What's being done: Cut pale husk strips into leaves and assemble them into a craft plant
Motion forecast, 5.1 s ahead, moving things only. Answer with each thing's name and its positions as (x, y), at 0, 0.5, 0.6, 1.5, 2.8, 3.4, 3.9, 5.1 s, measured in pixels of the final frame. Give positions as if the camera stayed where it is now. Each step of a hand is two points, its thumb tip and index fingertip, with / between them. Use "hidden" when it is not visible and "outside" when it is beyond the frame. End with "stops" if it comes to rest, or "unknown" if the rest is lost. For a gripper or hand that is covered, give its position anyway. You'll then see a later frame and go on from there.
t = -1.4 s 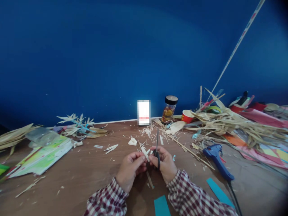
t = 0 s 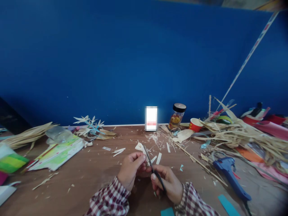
black-handled scissors: (153, 170) (153, 170) (153, 170) (153, 171) (153, 171) (153, 170) (155, 168) (177, 151)
left hand: (148, 155)/(146, 158) (148, 155)/(146, 159) (148, 155)/(146, 159) (147, 156)/(146, 159) (147, 155)/(146, 159) (147, 155)/(146, 160) (148, 156)/(146, 159) (129, 148)/(131, 146)
right hand: (152, 175)/(147, 172) (151, 175)/(147, 172) (151, 175)/(147, 172) (151, 175)/(148, 174) (150, 175)/(148, 175) (150, 175)/(148, 176) (152, 172)/(149, 171) (173, 150)/(169, 149)

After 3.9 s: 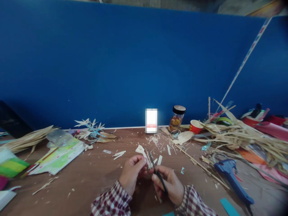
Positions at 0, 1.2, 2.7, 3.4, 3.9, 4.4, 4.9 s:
black-handled scissors: (156, 171) (177, 153) (178, 154) (173, 156) (170, 158) (169, 160) (168, 161)
pale husk strip: (155, 161) (155, 161) (155, 162) (167, 153) (167, 152) (162, 152) (159, 155)
left hand: (148, 159)/(146, 162) (130, 151)/(131, 149) (155, 160)/(154, 161) (164, 155)/(164, 153) (164, 151)/(161, 145) (162, 154)/(159, 153) (161, 161)/(158, 160)
right hand: (153, 175)/(150, 174) (173, 152)/(169, 152) (176, 152)/(171, 152) (168, 155)/(170, 147) (165, 159)/(166, 152) unknown

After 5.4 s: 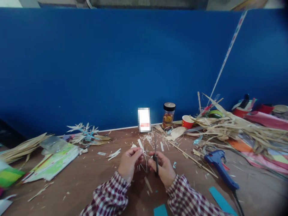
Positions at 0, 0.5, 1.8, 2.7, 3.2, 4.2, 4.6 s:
black-handled scissors: (156, 157) (147, 164) stops
right hand: (148, 161)/(150, 156) (145, 169)/(142, 167) (146, 169)/(143, 168) (145, 169)/(143, 169) stops

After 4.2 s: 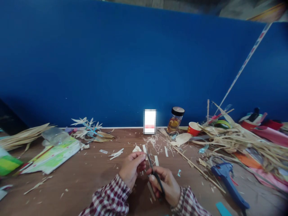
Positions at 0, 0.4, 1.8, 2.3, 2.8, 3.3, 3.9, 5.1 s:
black-handled scissors: (153, 171) (153, 171) (153, 171) (153, 171) (153, 170) (162, 164) (163, 165) (159, 163)
pale husk strip: (144, 149) (146, 151) (146, 152) (146, 152) (146, 152) (147, 152) (152, 165) (146, 152)
left hand: (147, 154)/(145, 155) (149, 156)/(147, 157) (149, 156)/(148, 158) (149, 156)/(147, 158) (149, 156)/(147, 158) (149, 158)/(146, 158) (152, 162)/(149, 165) (149, 157)/(147, 157)
right hand: (150, 175)/(148, 175) (151, 174)/(149, 175) (150, 173)/(149, 175) (150, 174)/(149, 176) (150, 173)/(149, 177) (155, 168)/(154, 161) (154, 168)/(156, 158) (155, 166)/(153, 161)

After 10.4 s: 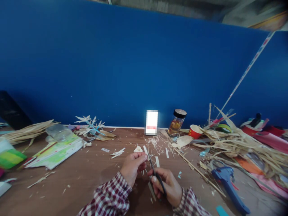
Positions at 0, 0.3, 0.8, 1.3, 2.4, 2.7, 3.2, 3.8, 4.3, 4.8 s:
black-handled scissors: (154, 172) (154, 172) (154, 172) (154, 172) (155, 173) (155, 172) (155, 172) (156, 170) (164, 166) (161, 167)
pale husk strip: (146, 151) (145, 151) (145, 151) (145, 150) (148, 155) (148, 155) (147, 155) (148, 156) (154, 164) (152, 168)
left hand: (149, 155)/(147, 157) (149, 155)/(147, 157) (149, 155)/(147, 157) (148, 153)/(146, 155) (150, 156)/(148, 159) (150, 156)/(148, 159) (150, 156)/(148, 160) (150, 156)/(148, 159) (156, 164)/(153, 164) (152, 160)/(151, 162)
right hand: (152, 177)/(148, 175) (152, 177)/(148, 175) (151, 177)/(148, 175) (151, 177)/(148, 176) (152, 177)/(148, 175) (152, 177)/(149, 175) (151, 177)/(148, 176) (153, 174)/(150, 173) (154, 171)/(157, 161) (151, 174)/(155, 165)

